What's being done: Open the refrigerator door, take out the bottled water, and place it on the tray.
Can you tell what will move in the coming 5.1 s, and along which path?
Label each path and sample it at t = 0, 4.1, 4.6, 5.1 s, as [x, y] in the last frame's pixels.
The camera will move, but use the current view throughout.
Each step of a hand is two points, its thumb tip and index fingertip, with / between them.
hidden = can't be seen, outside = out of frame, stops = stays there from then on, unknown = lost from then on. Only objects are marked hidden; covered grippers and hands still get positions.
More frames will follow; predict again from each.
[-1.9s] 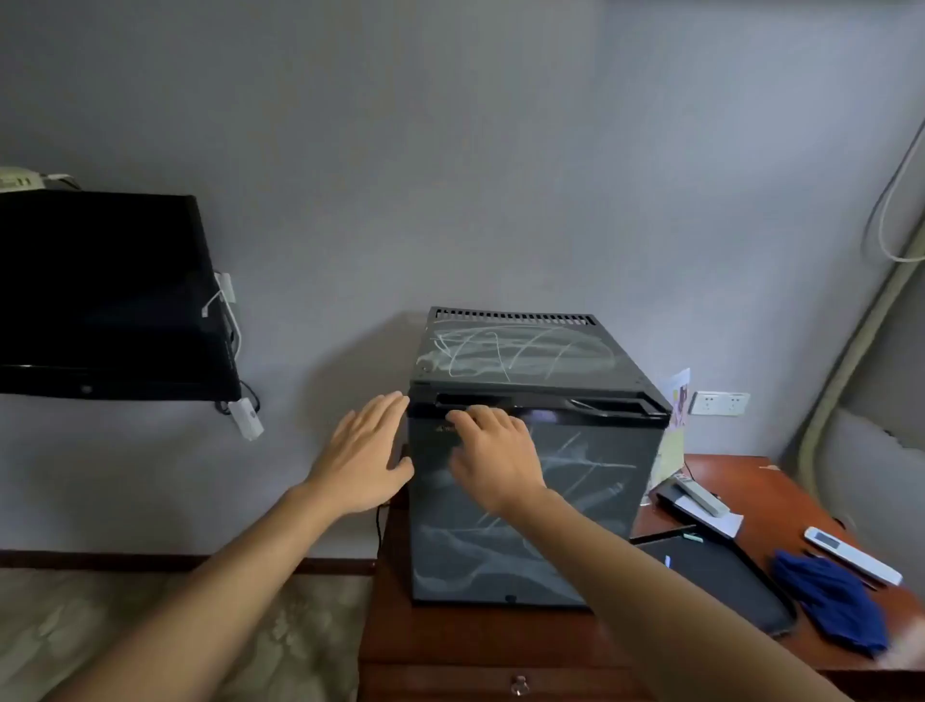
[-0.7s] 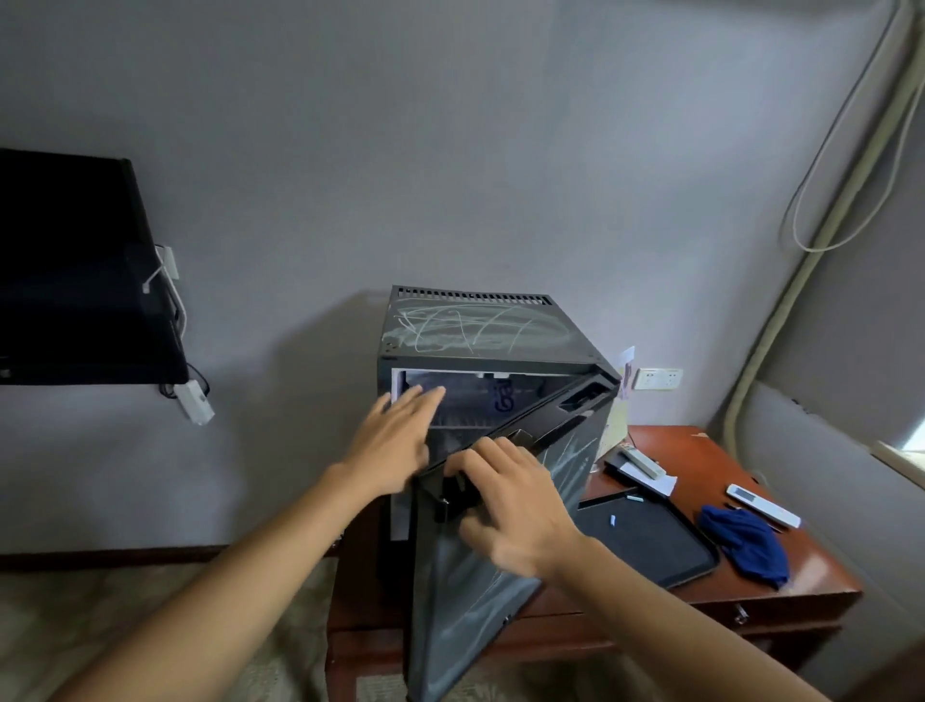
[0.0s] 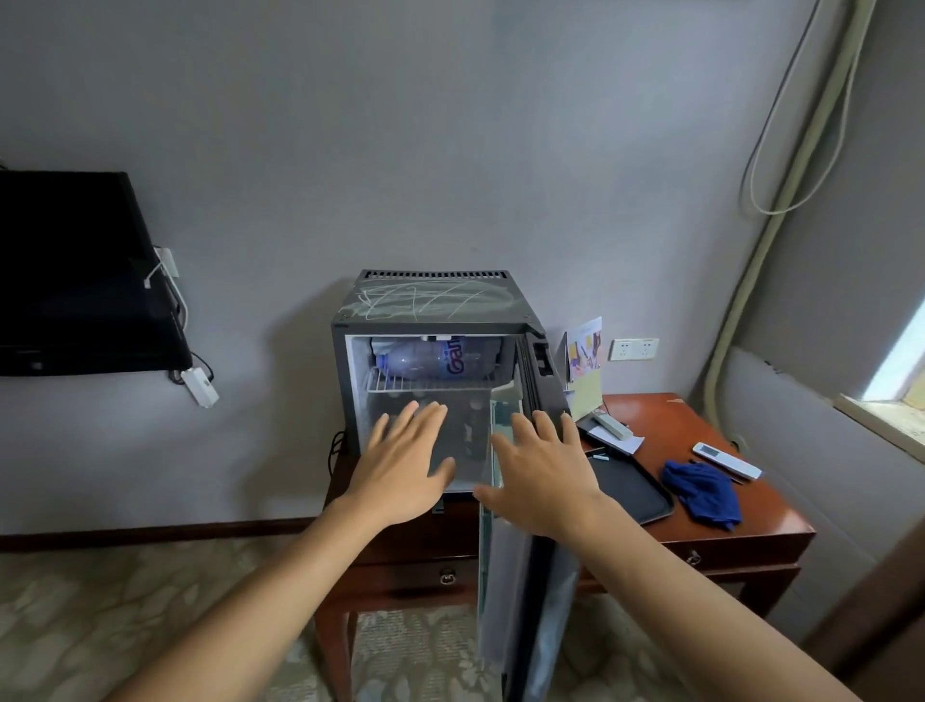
black mini fridge door: [532, 521] [432, 521] stops
small clear water bottle: hidden [654, 487] [605, 440] [591, 452]
left hand: [453, 453]/[441, 398] [696, 472]/[676, 454] [622, 406]/[610, 394] [613, 421]/[593, 410]
right hand: [474, 479]/[498, 438] [678, 456]/[676, 446] [610, 419]/[613, 414] [605, 429]/[599, 420]

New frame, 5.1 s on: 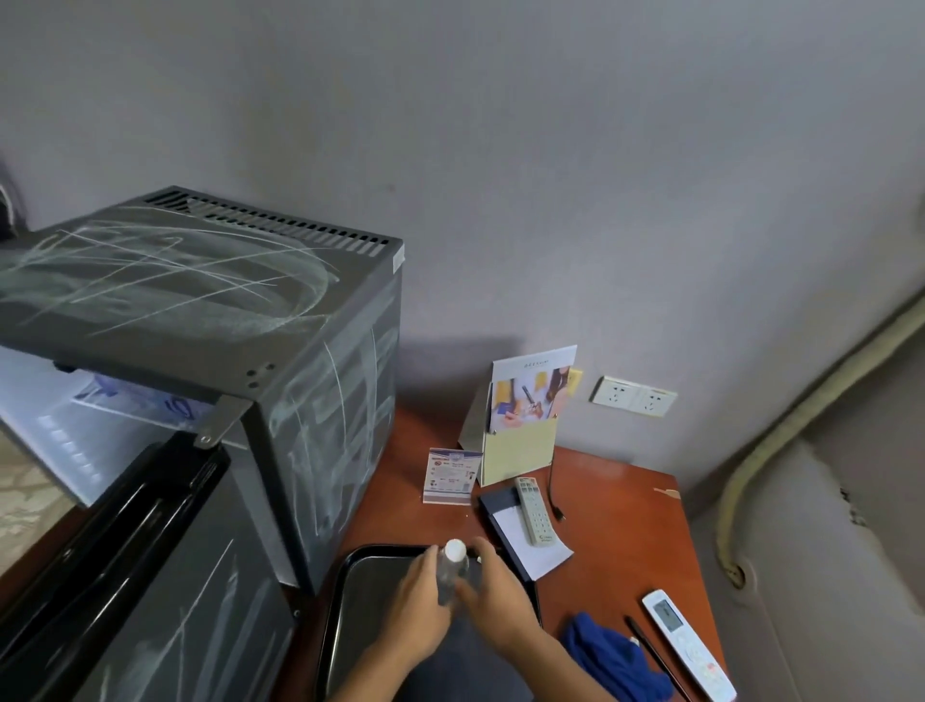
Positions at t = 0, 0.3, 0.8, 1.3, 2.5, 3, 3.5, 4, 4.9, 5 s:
small clear water bottle: hidden hidden hidden [182, 484] [182, 484] [182, 484] [214, 479] outside hidden hidden
left hand: [450, 584]/[439, 538] outside/[426, 641] outside unknown
right hand: [446, 578]/[456, 548] [481, 674]/[485, 624] outside unknown

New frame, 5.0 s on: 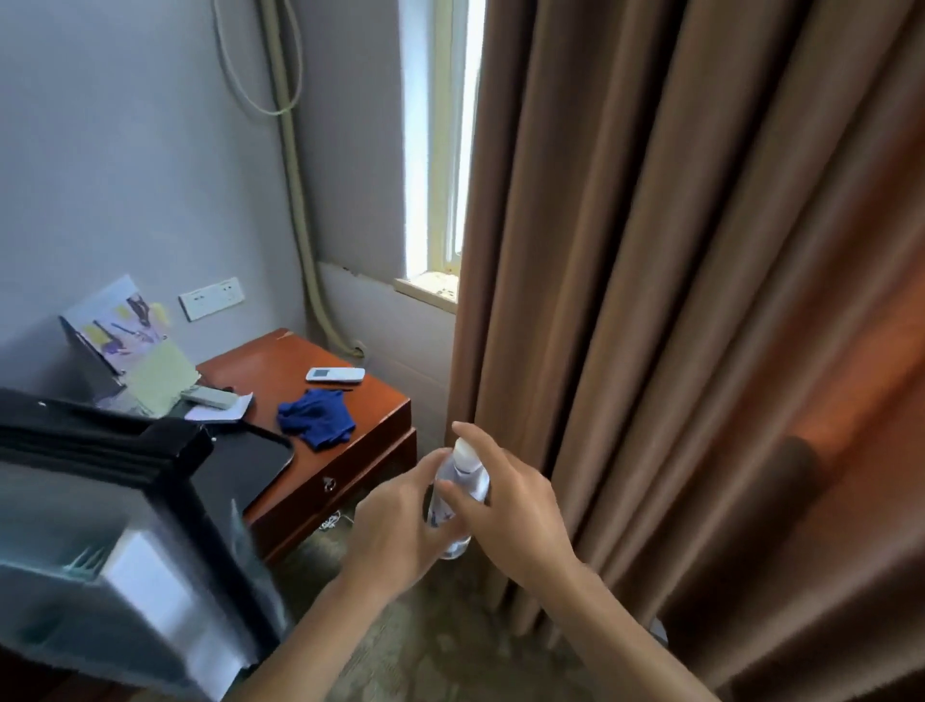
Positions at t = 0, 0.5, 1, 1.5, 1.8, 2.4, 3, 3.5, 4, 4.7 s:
small clear water bottle: [457, 498] [384, 396] [300, 370] [226, 397] [213, 417] stops
left hand: [486, 501]/[460, 452] [396, 394]/[366, 367] [301, 377]/[254, 364] [231, 398]/[192, 395] [207, 410]/[171, 412] [238, 403]/[202, 399] [313, 569]/[282, 567] outside outside outside
right hand: [440, 477]/[456, 417] [366, 385]/[370, 344] [289, 360]/[282, 336] [212, 385]/[213, 369] [201, 405]/[199, 390] [249, 402]/[239, 389] [361, 563]/[337, 561] outside outside outside

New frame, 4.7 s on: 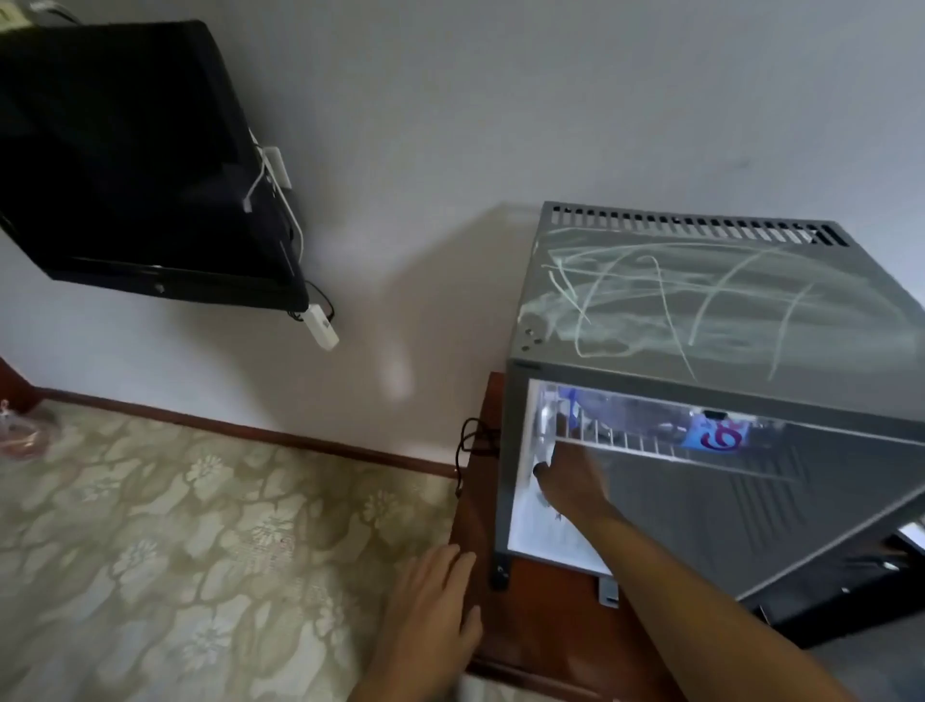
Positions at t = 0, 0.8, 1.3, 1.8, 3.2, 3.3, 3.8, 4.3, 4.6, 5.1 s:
small clear water bottle: [546, 439] [580, 506] outside hidden outside outside outside outside stops
left hand: [479, 612]/[474, 564] [503, 569]/[517, 515] outside unknown
right hand: [544, 469]/[558, 438] [559, 499]/[581, 490] outside unknown

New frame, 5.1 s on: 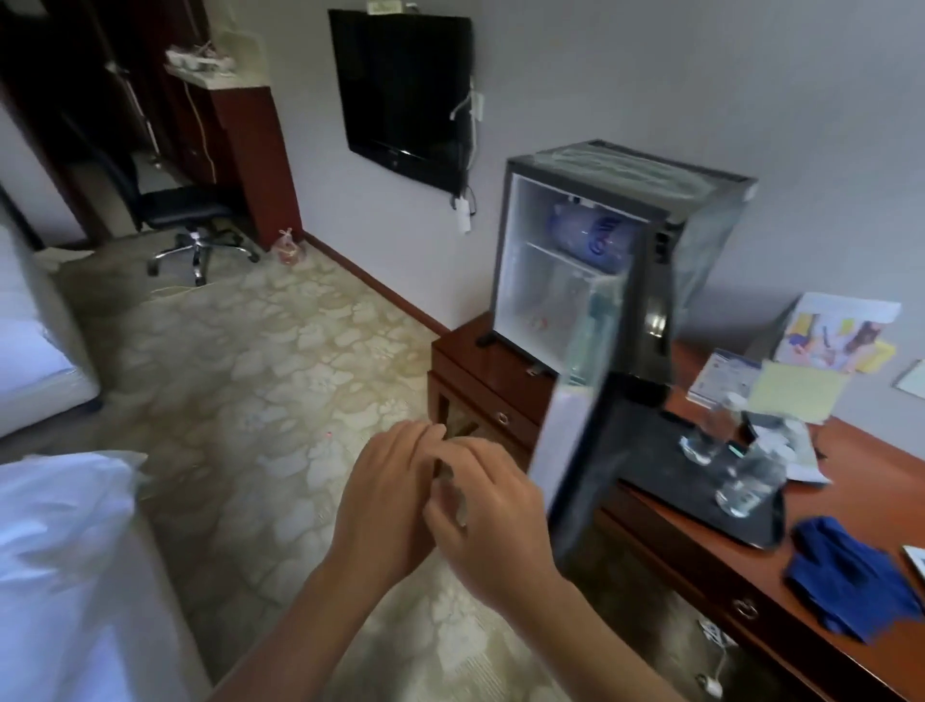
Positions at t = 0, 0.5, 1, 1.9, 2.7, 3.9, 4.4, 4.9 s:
small clear water bottle: [566, 292] [566, 292] [566, 292] hidden [512, 331] [762, 623] [730, 477] [689, 459]
left hand: [448, 478]/[443, 435] [377, 357]/[376, 330] [492, 281]/[499, 267] [513, 309]/[540, 292] [496, 314]/[514, 299] [746, 636]/[751, 561] [745, 522]/[729, 468] [711, 495]/[677, 458]
right hand: [439, 487]/[432, 450] [413, 335]/[421, 313] [522, 272]/[537, 270] [554, 273]/[552, 268] [504, 279]/[512, 286] [789, 562]/[810, 565] [762, 438]/[767, 438] [711, 421]/[712, 421]

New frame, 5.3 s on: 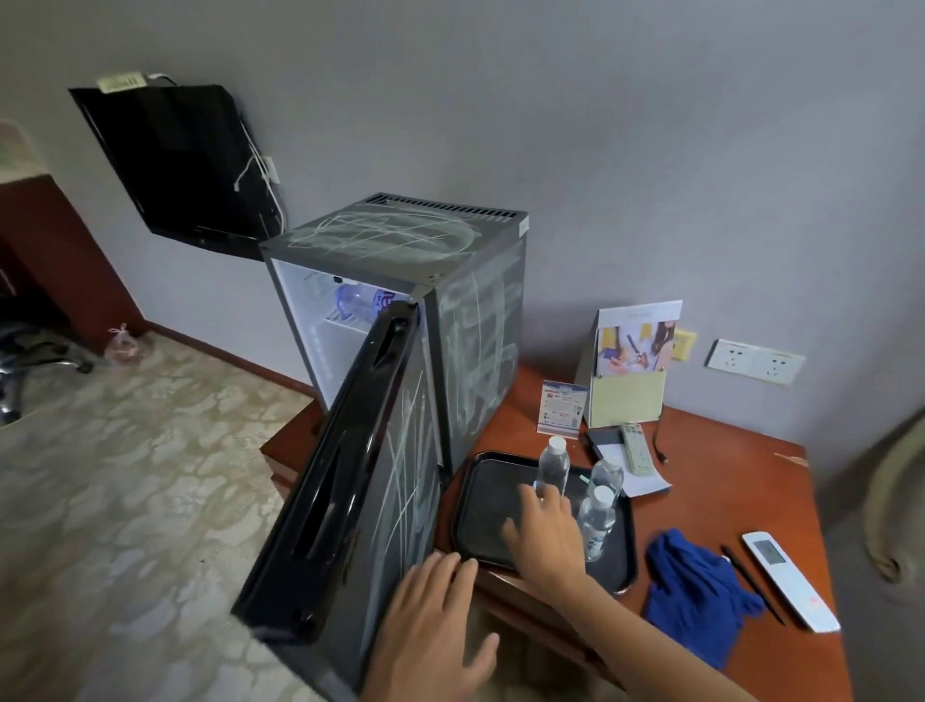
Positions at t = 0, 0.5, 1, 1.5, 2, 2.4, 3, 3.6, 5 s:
small red and white wrapper: [376, 392] [376, 392] [376, 392] [376, 392] [376, 392] [372, 390] [275, 447] outside [778, 652]
left hand: [494, 658]/[470, 589] outside outside/[29, 671] [116, 548]/[140, 509] [220, 429]/[242, 414] [250, 377]/[272, 362] [252, 439]/[265, 431] outside [675, 633]/[642, 571]
right hand: [512, 518]/[521, 491] outside [31, 694]/[54, 625] [210, 489]/[230, 461] [321, 402]/[342, 387] [348, 395]/[366, 387] [247, 439]/[257, 426] outside [782, 671]/[787, 653]

